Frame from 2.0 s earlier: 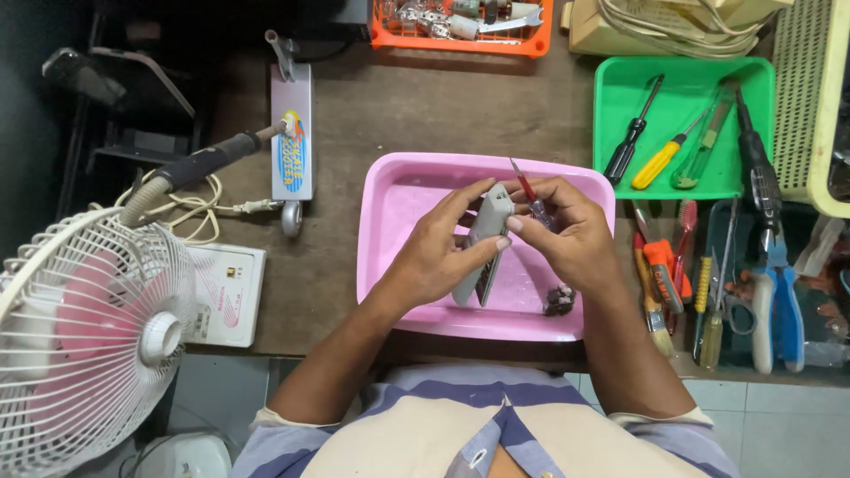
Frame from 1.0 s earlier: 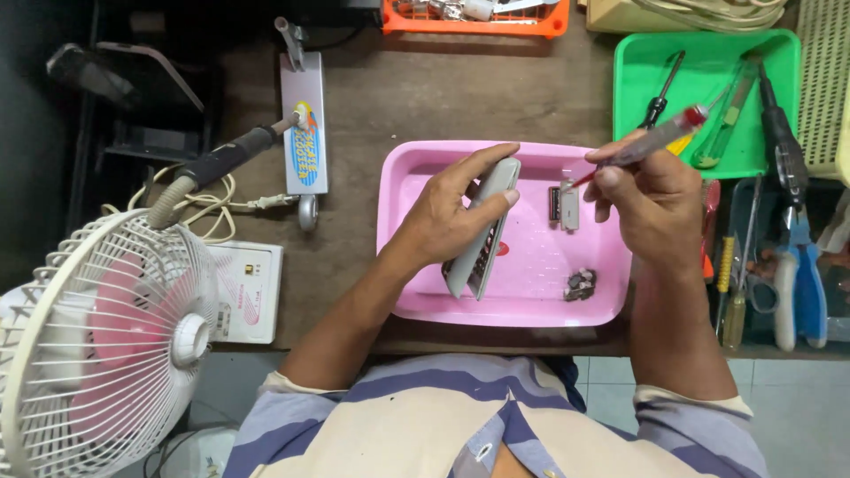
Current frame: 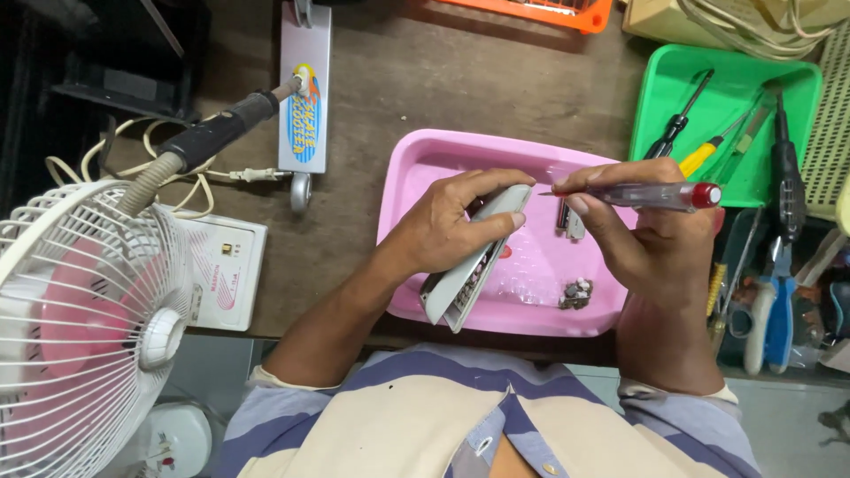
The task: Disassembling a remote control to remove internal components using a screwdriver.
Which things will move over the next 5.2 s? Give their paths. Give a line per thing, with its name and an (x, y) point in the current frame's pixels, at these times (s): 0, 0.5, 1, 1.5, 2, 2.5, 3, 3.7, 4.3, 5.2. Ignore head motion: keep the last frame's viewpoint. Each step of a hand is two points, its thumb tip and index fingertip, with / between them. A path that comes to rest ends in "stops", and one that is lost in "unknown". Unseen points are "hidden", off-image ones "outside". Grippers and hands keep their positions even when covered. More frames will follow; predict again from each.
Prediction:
grey remote control: (475, 259) (474, 260) (475, 253) (482, 250) (485, 238) (512, 204) (512, 206) (532, 224) (542, 231) (537, 245)
clear screwdriver with red cap: (635, 195) (616, 199) (607, 212) (608, 235) (610, 238) (637, 272) (634, 281) (715, 334) (666, 344) (641, 360)
left hand: (516, 217)/(530, 182) (515, 218)/(531, 186) (513, 215)/(522, 173) (514, 220)/(528, 178) (515, 215)/(526, 166) (526, 224)/(534, 156) (526, 226)/(528, 159) (542, 246)/(543, 174) (540, 251)/(553, 197) (553, 269)/(548, 203)
right hand: (572, 200)/(588, 181) (562, 206)/(577, 186) (552, 216)/(561, 200) (554, 220)/(564, 209) (559, 220)/(574, 210) (579, 251)/(592, 240) (579, 259)/(585, 250) (657, 296)/(688, 284) (615, 318)/(631, 312) (596, 329)/(597, 329)

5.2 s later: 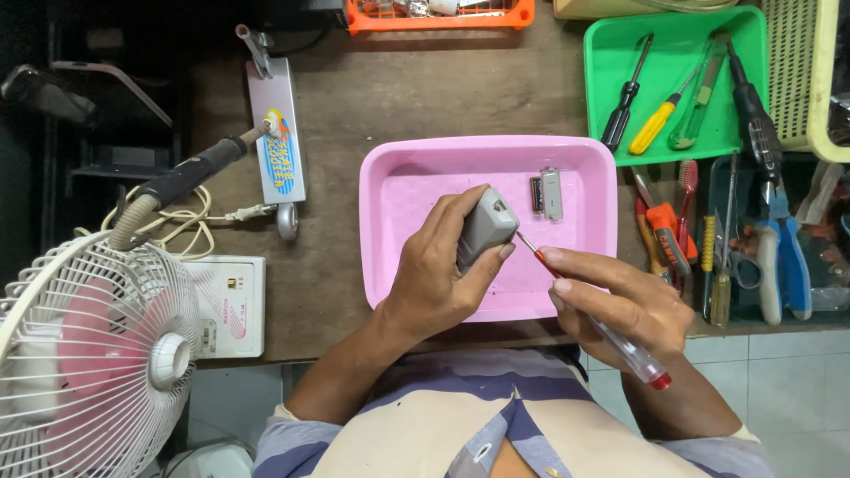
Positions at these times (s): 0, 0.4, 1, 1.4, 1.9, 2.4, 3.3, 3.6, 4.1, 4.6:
grey remote control: (486, 226) (483, 228) (474, 235) (470, 233) (477, 235) (486, 248) (477, 247) (474, 243) (463, 237) (458, 234)
clear screwdriver with red cap: (594, 313) (571, 314) (593, 294) (584, 305) (592, 311) (624, 311) (633, 286) (623, 308) (617, 315) (622, 308)
left hand: (506, 245)/(487, 185) (501, 247)/(482, 189) (495, 252)/(469, 196) (492, 248)/(466, 196) (495, 249)/(476, 200) (489, 260)/(493, 219) (496, 255)/(502, 224) (495, 254)/(500, 229) (483, 253)/(497, 241) (489, 257)/(501, 252)
right hand: (552, 293)/(546, 291) (538, 290)/(528, 292) (556, 277)/(563, 268) (535, 291)/(550, 282) (547, 296)/(552, 293) (571, 296)/(580, 284) (576, 279)/(591, 265) (569, 295)/(585, 286) (564, 306)/(576, 292) (569, 303)/(574, 291)

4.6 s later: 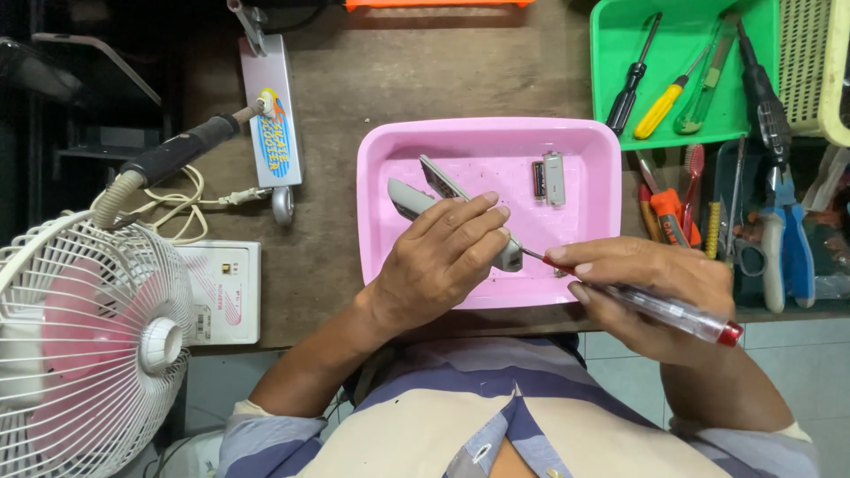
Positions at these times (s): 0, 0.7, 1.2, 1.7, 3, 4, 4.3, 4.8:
grey remote control: (460, 218) (470, 232) (474, 242) (480, 267) (459, 228) (456, 205) (454, 205) (456, 215)
clear screwdriver with red cap: (630, 293) (634, 226) (614, 218) (584, 207) (542, 241) (523, 258) (519, 256) (516, 269)
left hand: (492, 241)/(504, 237) (495, 282)/(513, 263) (499, 280)/(516, 273) (494, 286)/(514, 275) (467, 211)/(454, 152) (486, 221)/(445, 159) (490, 216)/(448, 167) (489, 221)/(450, 178)
right hand: (574, 288)/(580, 275) (575, 267)/(556, 245) (563, 268)/(548, 248) (544, 243)/(548, 236) (550, 293)/(523, 209) (520, 262)/(501, 226) (522, 277)/(507, 237) (523, 282)/(490, 251)

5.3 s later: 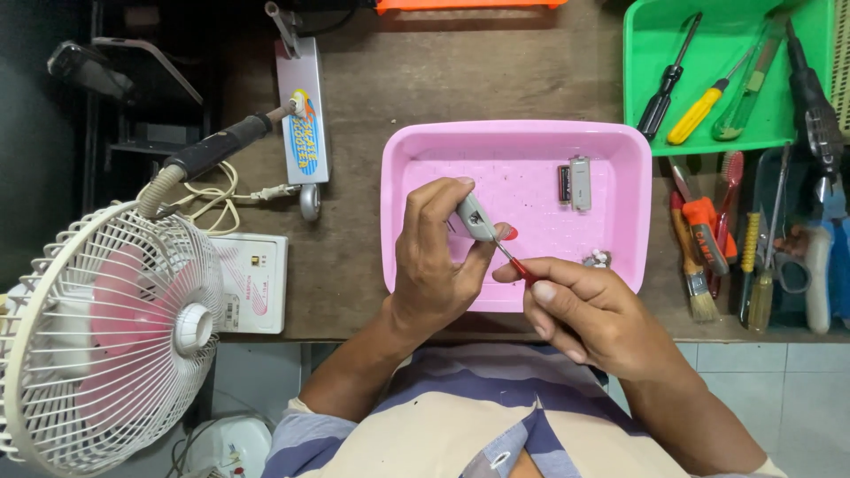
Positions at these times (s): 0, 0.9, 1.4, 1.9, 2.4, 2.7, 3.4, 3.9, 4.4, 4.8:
grey remote control: (471, 220) (461, 212) (462, 214) (463, 218) (461, 205) (488, 237) (498, 242) (496, 241) (495, 246) (496, 250)
clear screwdriver with red cap: (531, 279) (524, 272) (521, 269) (522, 269) (543, 270) (542, 243) (552, 246) (553, 249) (544, 254) (545, 265)
left hand: (500, 222)/(467, 187) (496, 221)/(457, 173) (498, 221)/(456, 175) (503, 224)/(457, 182) (492, 222)/(453, 167) (496, 227)/(472, 169) (502, 229)/(487, 171) stops
right hand: (539, 286)/(499, 267) (528, 282)/(511, 257) (525, 278)/(507, 253) (523, 276)/(507, 252) (530, 275)/(527, 252) (509, 275)/(534, 247) (524, 272)/(534, 234) (523, 273)/(532, 232) (511, 274)/(524, 233) (516, 291)/(530, 238)

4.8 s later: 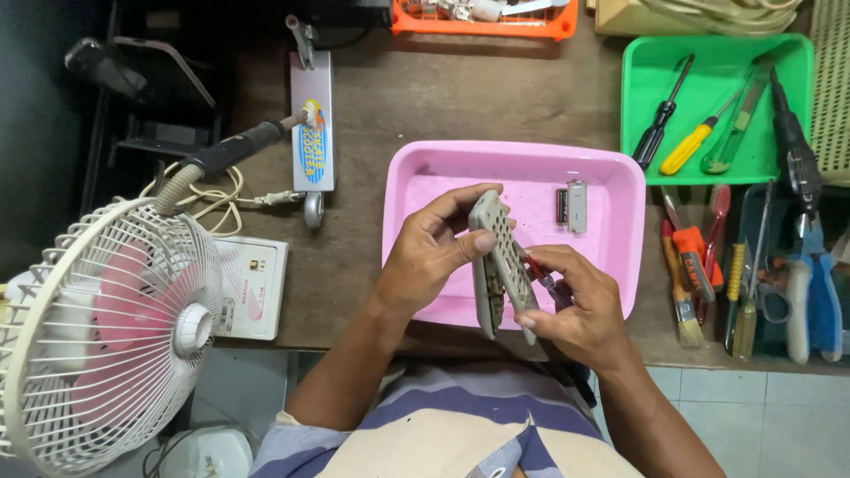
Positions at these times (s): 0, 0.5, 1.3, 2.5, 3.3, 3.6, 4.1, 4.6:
grey remote control: (499, 264) (505, 242) (515, 240) (513, 229) (525, 238) (507, 222) (493, 217) (494, 215)
clear screwdriver with red cap: (546, 281) (561, 236) (552, 287) (544, 208) (558, 221) (559, 207) (525, 231) (522, 244)
left hand: (494, 233)/(495, 183) (467, 175)/(498, 139) (524, 216)/(498, 162) (511, 200)/(503, 163) (523, 221)/(511, 169) (507, 207)/(490, 160) (505, 211)/(479, 166) (510, 224)/(478, 172)
right hand: (517, 306)/(532, 254) (564, 250)/(536, 233) (527, 277)/(544, 259) (508, 231)/(516, 176) (522, 234)/(534, 183) (551, 212)/(544, 182) (524, 241)/(518, 212) (529, 253)/(517, 224)

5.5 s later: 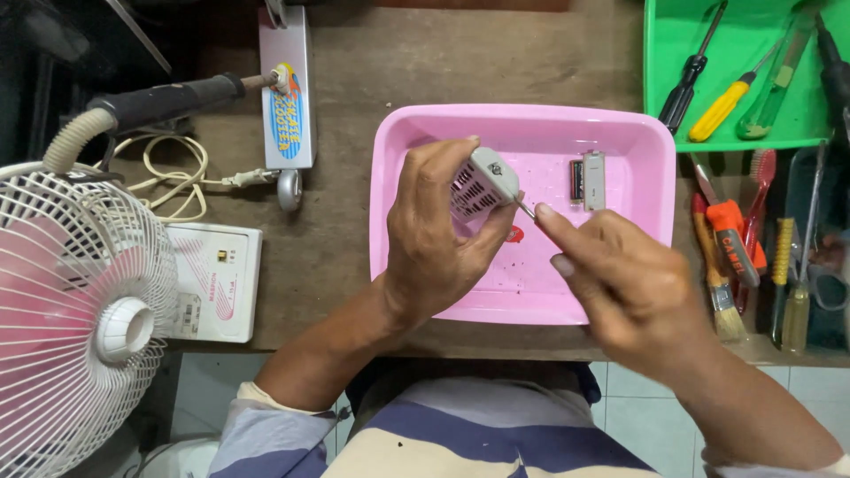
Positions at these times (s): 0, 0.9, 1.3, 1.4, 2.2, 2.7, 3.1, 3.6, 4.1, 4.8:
grey remote control: (482, 183) (490, 195) (492, 199) (494, 198) (493, 195) (489, 191) (502, 195) (507, 205) (544, 225) (524, 210)
clear screwdriver with red cap: (555, 236) (562, 255) (574, 262) (575, 264) (574, 273) (564, 263) (603, 250) (559, 190) (587, 177) (577, 185)
left hand: (513, 193)/(470, 147) (516, 201)/(481, 158) (516, 205)/(484, 162) (516, 206)/(485, 164) (509, 202)/(485, 166) (500, 197)/(486, 166) (526, 202)/(497, 156) (522, 200)/(498, 126) (506, 175)/(526, 128) (509, 173)/(502, 137)
right hand: (557, 266)/(541, 216) (566, 272)/(544, 228) (571, 273)/(541, 228) (576, 270)/(541, 230) (567, 286)/(546, 232) (562, 276)/(537, 225) (570, 268)/(568, 212) (519, 224)/(527, 170) (566, 214)/(552, 178) (530, 232)/(550, 167)

